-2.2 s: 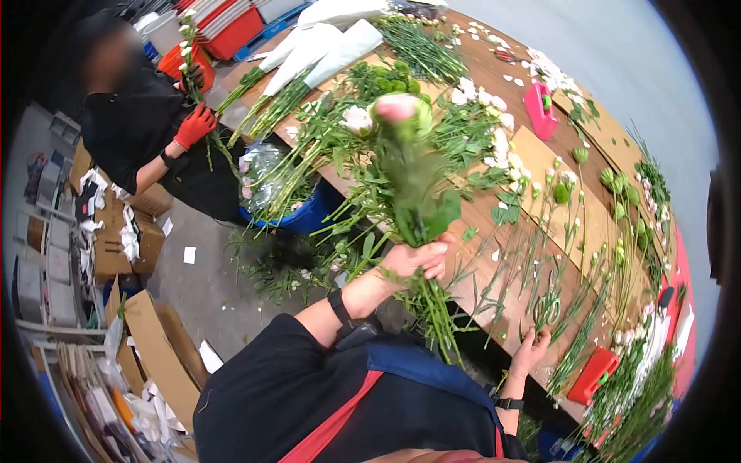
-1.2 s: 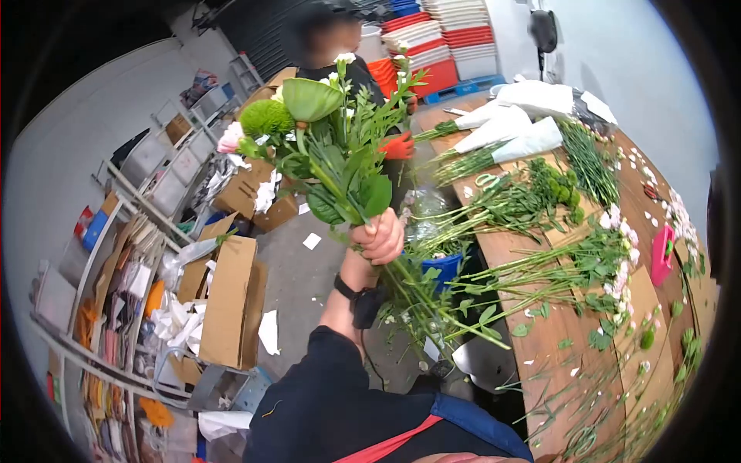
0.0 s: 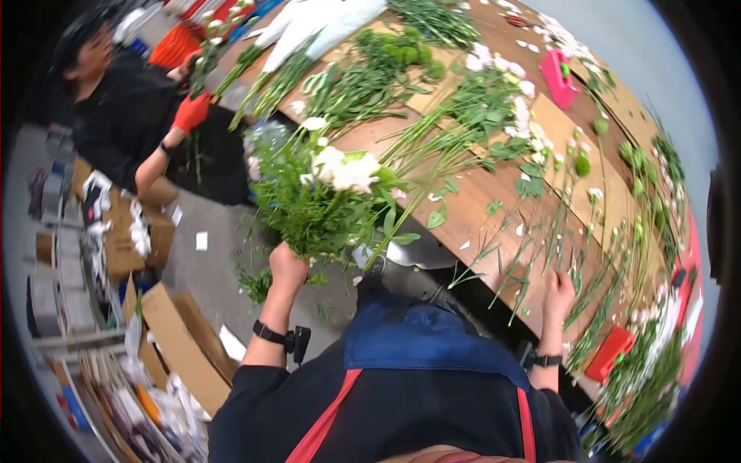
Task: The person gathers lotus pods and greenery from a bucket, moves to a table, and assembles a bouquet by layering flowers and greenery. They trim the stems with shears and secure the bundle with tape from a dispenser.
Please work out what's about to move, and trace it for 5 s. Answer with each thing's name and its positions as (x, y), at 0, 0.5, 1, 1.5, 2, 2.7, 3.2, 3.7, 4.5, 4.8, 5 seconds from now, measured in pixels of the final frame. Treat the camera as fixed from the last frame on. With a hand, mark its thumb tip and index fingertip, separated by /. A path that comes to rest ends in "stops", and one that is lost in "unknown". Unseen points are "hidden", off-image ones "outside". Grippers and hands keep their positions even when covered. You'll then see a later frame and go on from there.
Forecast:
mixed bouquet with lotus pod: (318, 208) (292, 170) (274, 161) (288, 148) (288, 146) (294, 126) (330, 52) (553, 365) (483, 450) (475, 440) (475, 439)
pink lisianthus stem: hidden hidden (463, 101) (489, 115) (486, 109) (478, 108) (539, 97) (565, 341) hidden hidden hidden
left hand: (309, 245)/(308, 234) (281, 203)/(282, 194) (272, 200)/(274, 192) (283, 195)/(286, 189) (283, 196)/(286, 191) (293, 173)/(292, 173) (364, 100)/(362, 126) (500, 416)/(507, 406) (476, 439)/(487, 435) (469, 434)/(480, 430) (467, 432)/(477, 427)
right hand: (553, 275)/(554, 272) (422, 121)/(426, 128) (445, 134)/(450, 143) (463, 156)/(465, 159) (466, 153)/(466, 153) (462, 169)/(461, 165) (441, 226)/(443, 222) (468, 387)/(477, 382) outside/(468, 462) outside/(472, 460) outside/(479, 460)

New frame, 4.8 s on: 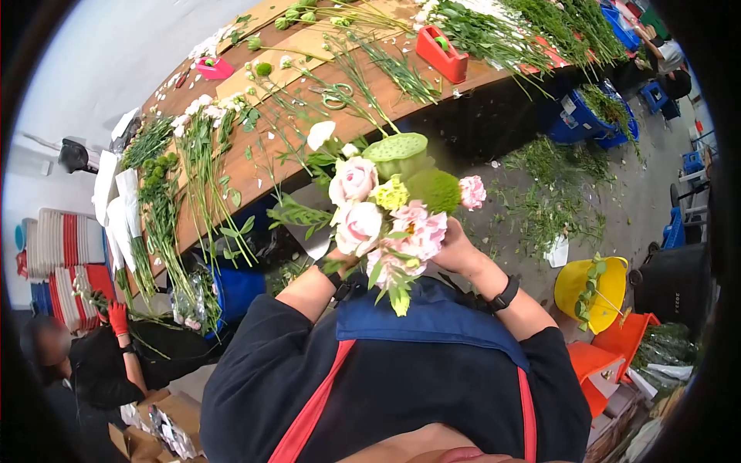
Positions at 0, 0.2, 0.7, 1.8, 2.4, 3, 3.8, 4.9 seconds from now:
mixed bouquet with lotus pod: (388, 208) (387, 208) (424, 146) (461, 41) (433, 81) (444, 63) (427, 66) (498, 6)
left hand: (393, 216)/(398, 202) (392, 219)/(397, 206) (462, 203)/(465, 198) (508, 79)/(517, 62) (472, 70)/(461, 71) (490, 57)/(474, 61) (473, 64)/(463, 61) (527, 38)/(520, 25)
right hand: (412, 242)/(404, 214) (420, 244)/(413, 204) (477, 246)/(496, 209) (514, 89)/(506, 85) (455, 53)/(459, 55) (476, 44)/(469, 39) (469, 41)/(466, 48) (558, 37)/(560, 20)

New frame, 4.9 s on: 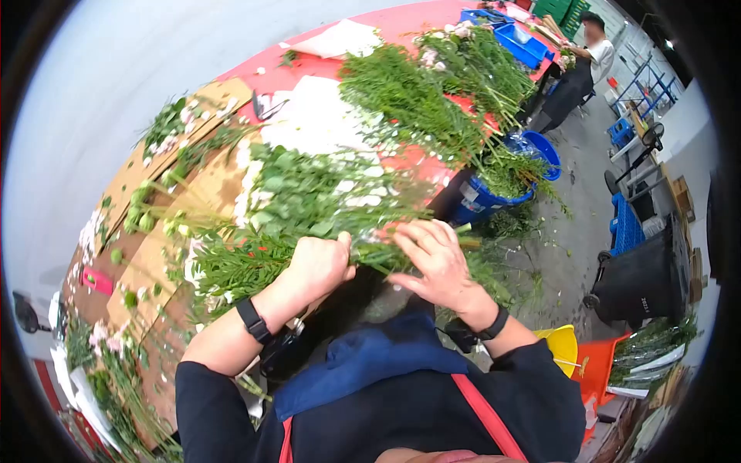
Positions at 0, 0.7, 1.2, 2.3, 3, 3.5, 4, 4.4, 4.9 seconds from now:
mixed bouquet with lotus pod: (284, 255) (466, 47) (462, 65) (475, 74) (357, 153) (325, 200) (311, 224) (306, 242) (308, 267)
thin green carnation stem: hidden hidden (453, 118) (428, 128) (390, 150) (360, 172) (342, 190) (317, 208) (316, 221)
left hand: (354, 266)/(337, 248) (442, 143)/(441, 129) (461, 130)/(459, 129) (452, 147)/(448, 142) (423, 180)/(418, 173) (383, 187)/(384, 189) (376, 204)/(373, 209) (367, 215)/(352, 216) (374, 236)/(370, 234)
right hand: (398, 275)/(401, 236) (494, 77)/(499, 75) (484, 86)/(490, 83) (515, 139)/(514, 134) (456, 203)/(448, 190) (437, 196)/(431, 185) (413, 204)/(407, 198) (402, 234)/(385, 205) (398, 238)/(381, 216)

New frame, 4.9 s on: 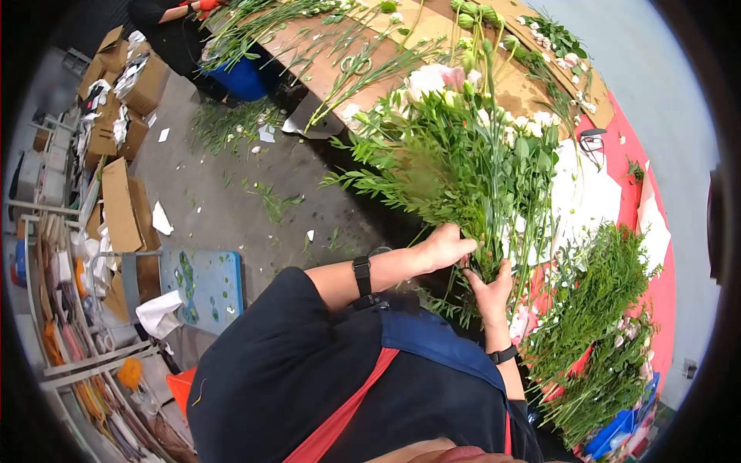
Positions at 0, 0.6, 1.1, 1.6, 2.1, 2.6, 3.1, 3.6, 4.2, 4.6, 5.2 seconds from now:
mixed bouquet with lotus pod: (446, 174) (407, 154) (351, 124) (324, 120) (340, 112) (341, 129) (345, 138) (344, 133) (344, 122) (346, 122) (342, 159)
thin green carnation stem: (492, 185) (445, 168) (393, 132) (430, 146) (356, 135) hidden hidden hidden hidden hidden hidden
left hand: (474, 245)/(476, 243) (444, 224)/(439, 223) (375, 178)/(391, 172) (360, 164)/(369, 156) (363, 173)/(369, 171) (364, 177)/(372, 171) (344, 204)/(357, 190) (382, 166)/(383, 154) (378, 164)/(380, 153) (382, 156)/(384, 144) (389, 184)/(376, 181)
right hand: (469, 273)/(492, 257) (461, 253)/(467, 237) (412, 203)/(419, 198) (418, 204)/(425, 203) (383, 204)/(385, 193) (372, 205)/(381, 196) (382, 199)/(392, 191) (418, 145)/(423, 154) (402, 155)/(411, 151) (398, 167)/(402, 163) (380, 211)/(382, 205)

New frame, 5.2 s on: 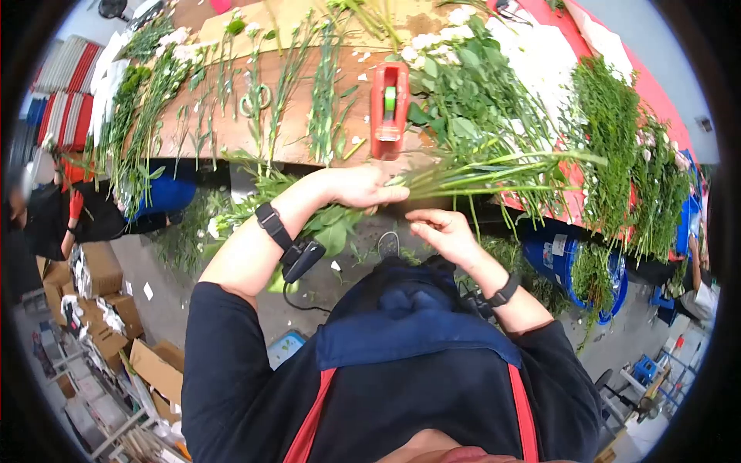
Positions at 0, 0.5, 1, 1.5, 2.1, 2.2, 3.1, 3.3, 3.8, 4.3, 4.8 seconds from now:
mixed bouquet with lotus pod: (336, 208) (481, 240) (621, 256) (653, 213) (655, 191) (655, 189) (652, 196) (651, 196) (636, 189) (626, 196) (649, 196)
pale rose and greenery bouquet: hidden (649, 182) (649, 182) (649, 182) (648, 178) (642, 170) (663, 187) (663, 186) (621, 181) (592, 187) (614, 175)
left hand: (405, 198)/(383, 200) (521, 241)/(483, 257) (631, 259)/(611, 270) (647, 239)/(650, 233) (655, 213)/(653, 212) (655, 213)/(653, 212) (659, 244)/(662, 231) (658, 245)/(662, 235) (649, 246)/(649, 229) (632, 232)/(620, 215) (649, 221)/(640, 209)
right hand: (414, 226)/(409, 218) (488, 227)/(493, 205) (609, 251)/(610, 243) (649, 268)/(659, 253) (661, 204)/(661, 204) (654, 196)/(657, 197) (670, 248)/(673, 235) (667, 259)/(671, 247) (641, 263)/(659, 241) (629, 230)/(643, 219) (634, 231)/(644, 215)

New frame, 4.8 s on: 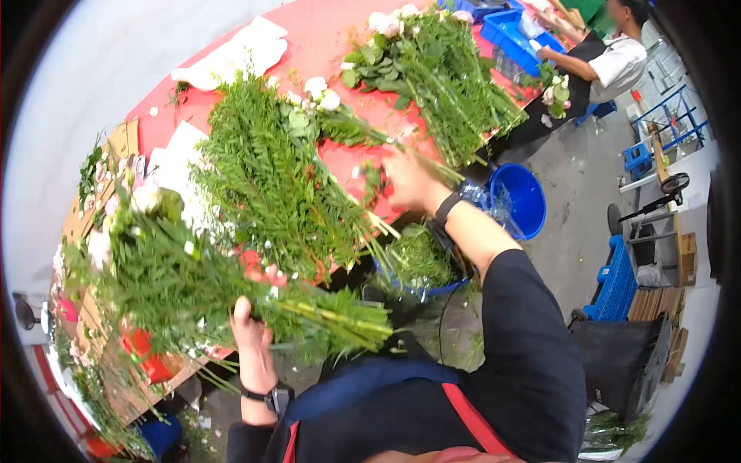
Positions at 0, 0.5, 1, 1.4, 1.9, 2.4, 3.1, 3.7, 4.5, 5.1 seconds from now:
mixed bouquet with lotus pod: (203, 289) (244, 197) (286, 191) (278, 201) (271, 226) (301, 221) (323, 210) (321, 205) (317, 206) (317, 199)
pale rose and greenery bouquet: (214, 275) (246, 182) (287, 172) (291, 179) (273, 205) (288, 206) (303, 199) (302, 193) (300, 196) (296, 193)
red-handled pruning shears: (380, 183) (514, 315) (432, 285) (417, 292) (411, 306) (433, 274) (455, 249) (461, 244) (464, 226) (469, 236)
left hand: (242, 300)/(256, 271) (268, 178)/(279, 175) (321, 162)/(329, 170) (304, 185)/(312, 195) (282, 199)/(291, 205) (311, 192)/(319, 196) (324, 181)/(333, 178) (320, 180)/(333, 183) (330, 178)/(334, 182) (329, 166)/(333, 165)
right hand: (394, 196)/(387, 163) (517, 347)/(487, 287) (430, 282)/(427, 260) (417, 285)/(411, 270) (403, 293)/(401, 281) (426, 267)/(422, 258) (444, 250)/(441, 232) (450, 242)/(444, 218) (455, 240)/(457, 214) (459, 243)/(459, 220)

